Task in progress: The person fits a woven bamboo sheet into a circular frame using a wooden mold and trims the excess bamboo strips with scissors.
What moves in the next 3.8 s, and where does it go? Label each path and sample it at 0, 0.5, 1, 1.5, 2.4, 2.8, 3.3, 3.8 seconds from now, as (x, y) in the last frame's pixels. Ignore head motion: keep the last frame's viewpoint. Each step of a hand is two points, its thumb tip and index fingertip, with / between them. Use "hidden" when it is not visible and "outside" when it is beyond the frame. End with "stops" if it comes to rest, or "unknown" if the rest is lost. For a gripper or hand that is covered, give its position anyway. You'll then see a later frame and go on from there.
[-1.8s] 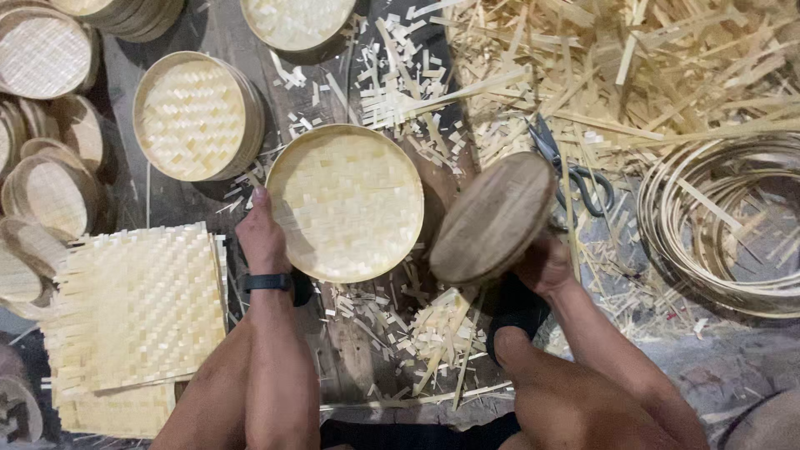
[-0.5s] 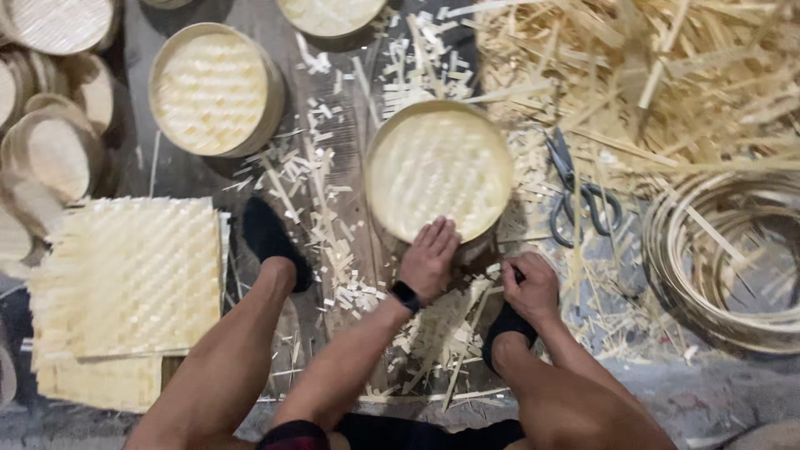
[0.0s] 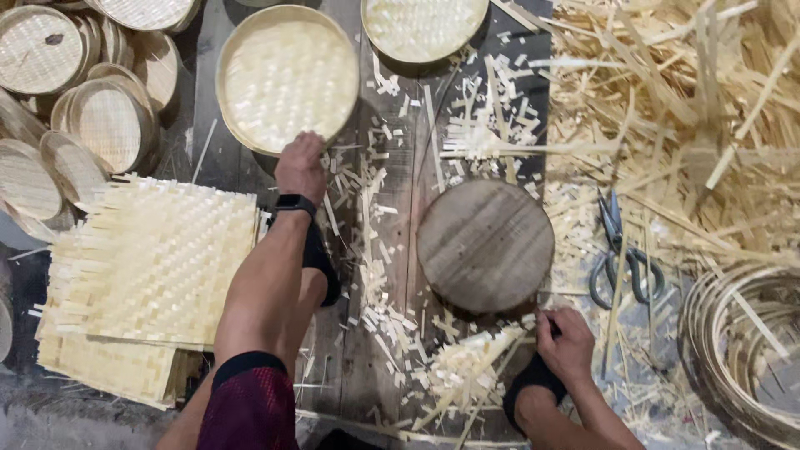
woven bamboo sheet: (160, 262) (160, 262) (160, 262) (160, 262) (137, 261) (396, 193) (507, 248) (507, 240)
left hand: (311, 155)/(321, 139) (306, 155)/(311, 134) (264, 159)/(267, 147) (259, 296)/(196, 267) (134, 330)/(131, 299) (312, 321)/(347, 291) (438, 253)/(408, 225) (445, 248)/(427, 225)
right hand: (540, 315)/(545, 317) (535, 310)/(539, 309) (541, 311)/(544, 310) (548, 311)/(550, 309) (557, 302)/(562, 300) (560, 294)/(555, 294) (571, 275)/(570, 265) (572, 270)/(572, 263)

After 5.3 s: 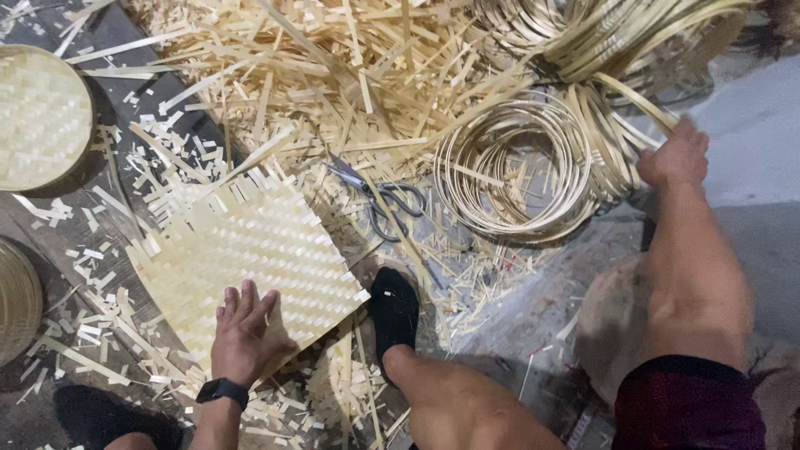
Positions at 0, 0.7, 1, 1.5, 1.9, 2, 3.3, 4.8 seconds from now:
bamboo hoop frame: (640, 106) (586, 91) (332, 158) (253, 444) outside outside (215, 349) (233, 275)
left hand: (294, 347)/(275, 292) (299, 347)/(277, 286) (298, 312)/(276, 260) (125, 394)/(158, 380) (57, 387)/(149, 429) (65, 382)/(150, 421) (58, 365)/(72, 380) (181, 325)/(171, 324)
right hand: (647, 153)/(689, 118) (540, 169)/(539, 160) (367, 212)/(369, 210) (138, 422)/(125, 400) outside/(135, 441) outside/(127, 441) (245, 231)/(287, 248) (285, 234)/(287, 223)

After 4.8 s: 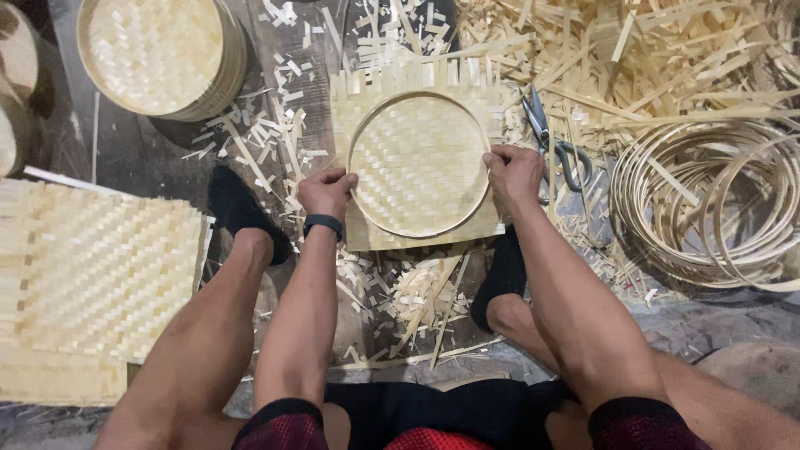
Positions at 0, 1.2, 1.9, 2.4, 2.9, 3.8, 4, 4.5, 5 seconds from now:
woven bamboo sheet: (419, 160) (419, 160) (419, 160) (419, 160) (428, 179) (408, 175) (392, 186) (401, 183) (394, 184)
bamboo hoop frame: (419, 164) (425, 174) (430, 173) (424, 169) (425, 180) (407, 176) (393, 184) (403, 180) (396, 180)
left hand: (352, 177)/(343, 172) (355, 183)/(350, 179) (420, 98)/(418, 95) (421, 90)/(416, 95) (440, 91)/(432, 93) (421, 85)/(406, 106) (390, 85)/(388, 100) (352, 113)/(352, 131) (353, 118)/(351, 147)
right hand: (488, 156)/(494, 148) (493, 163)/(499, 156) (397, 237)/(390, 200) (392, 220)/(388, 190) (450, 107)/(443, 100) (464, 100)/(460, 119) (417, 97)/(427, 92) (369, 104)/(408, 124) (364, 107)/(400, 119)

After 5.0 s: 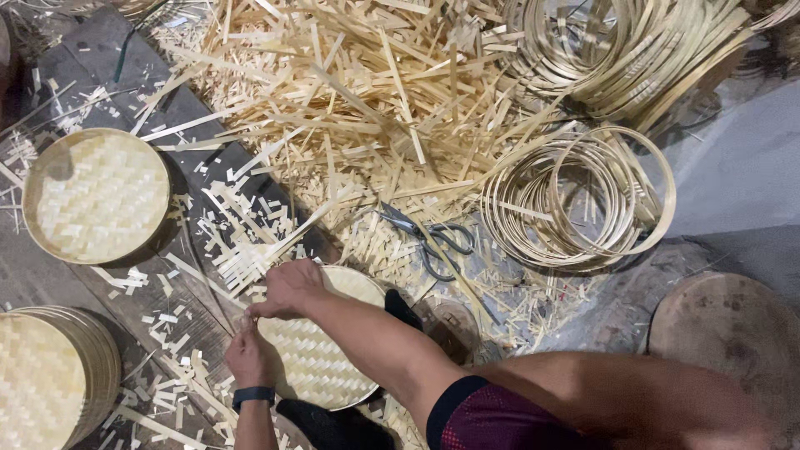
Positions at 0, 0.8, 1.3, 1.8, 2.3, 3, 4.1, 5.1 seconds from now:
round wooden mold: hidden hidden hidden (341, 329) (361, 332) (386, 339) (375, 318) (345, 306)
woven bamboo sheet: (320, 342) (322, 304) (330, 325) (341, 327) (358, 333) (382, 339) (370, 321) (344, 309)
bamboo hoop frame: (320, 337) (322, 304) (330, 325) (342, 330) (359, 335) (381, 342) (370, 324) (344, 309)
metal scissors: (425, 238) (425, 238) (425, 238) (425, 238) (425, 238) (425, 238) (443, 228) (434, 271)
left hand: (247, 317)/(262, 337) (242, 378)/(244, 381) (259, 356)/(266, 354) (246, 371)/(271, 349) (396, 362)/(334, 305) (405, 378)/(378, 304) (400, 350)/(375, 282) (380, 313)/(314, 283)
right hand: (247, 316)/(287, 298) (495, 303)/(498, 279) (378, 290)/(392, 295) (402, 261)/(392, 268) (416, 260)/(410, 271) (410, 302)/(412, 302) (444, 254)/(450, 254) (434, 284)/(448, 260)

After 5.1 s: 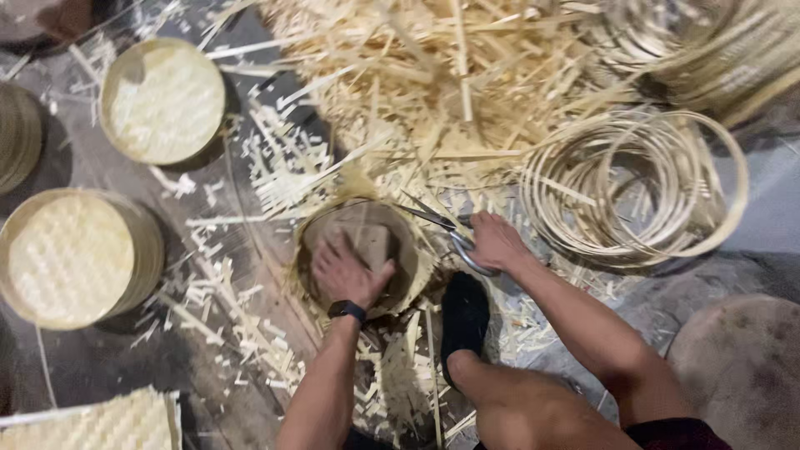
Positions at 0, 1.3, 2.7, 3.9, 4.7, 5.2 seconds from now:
round wooden mold: (360, 254) (366, 274) (366, 283) (361, 283) stops
woven bamboo sheet: (360, 256) (363, 277) (362, 282) (355, 283) stops
bamboo hoop frame: (360, 256) (363, 277) (363, 284) stops
metal scissors: (455, 234) (429, 227) (425, 229) (397, 231) (405, 233) (397, 234)
left hand: (393, 266)/(333, 227) (382, 309)/(366, 248) (385, 324)/(375, 248) (389, 302)/(352, 247) (390, 286)/(332, 257) (391, 305)/(359, 251)
right hand: (453, 246)/(473, 224) (437, 234)/(450, 220) (436, 237)/(444, 218) (412, 234)/(424, 218) (419, 239)/(422, 223) (429, 219)/(437, 222)

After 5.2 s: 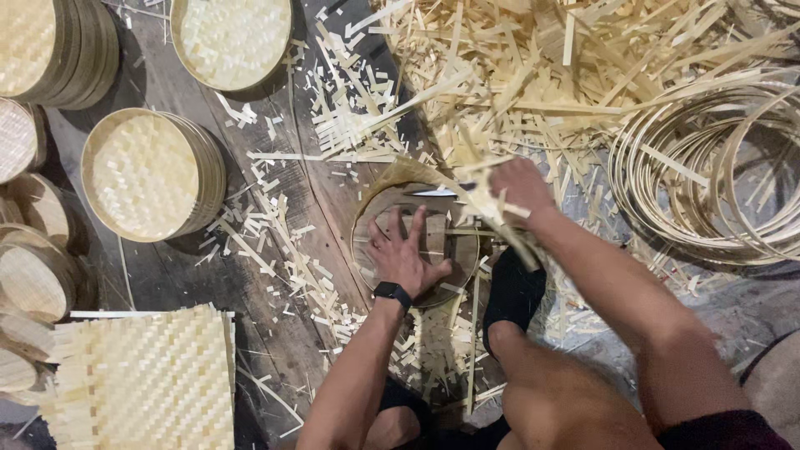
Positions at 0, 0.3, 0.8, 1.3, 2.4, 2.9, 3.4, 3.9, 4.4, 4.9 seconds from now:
round wooden mold: (416, 243) (416, 242) (416, 241) (412, 242) (420, 253) (420, 253) (412, 254) (406, 232) (404, 235) (393, 225)
woven bamboo sheet: (415, 243) (415, 242) (416, 241) (412, 242) (421, 251) (420, 252) (412, 253) (407, 232) (406, 234) (394, 223)
bamboo hoop frame: (415, 243) (415, 243) (416, 243) (412, 244) (421, 251) (420, 252) (412, 253) (407, 232) (406, 234) (394, 223)
metal scissors: (465, 191) (481, 192) (490, 191) (497, 187) (554, 155) stops
left hand: (448, 268)/(422, 206) (438, 282)/(437, 216) (454, 251)/(403, 200) (446, 266)/(412, 204) (416, 188)/(405, 185) (412, 183)/(400, 188) (353, 252)/(351, 250) (372, 273)/(379, 270) (386, 288)/(383, 276) (363, 279)/(350, 255)
right hand: (506, 182)/(514, 186) (525, 192)/(526, 189) (522, 188)/(524, 186) (518, 198)/(531, 189) (465, 229)/(474, 233) (467, 227)/(475, 230) (471, 240)/(476, 232) (463, 255)/(463, 256) (458, 255)/(460, 258) (468, 228)/(502, 196)

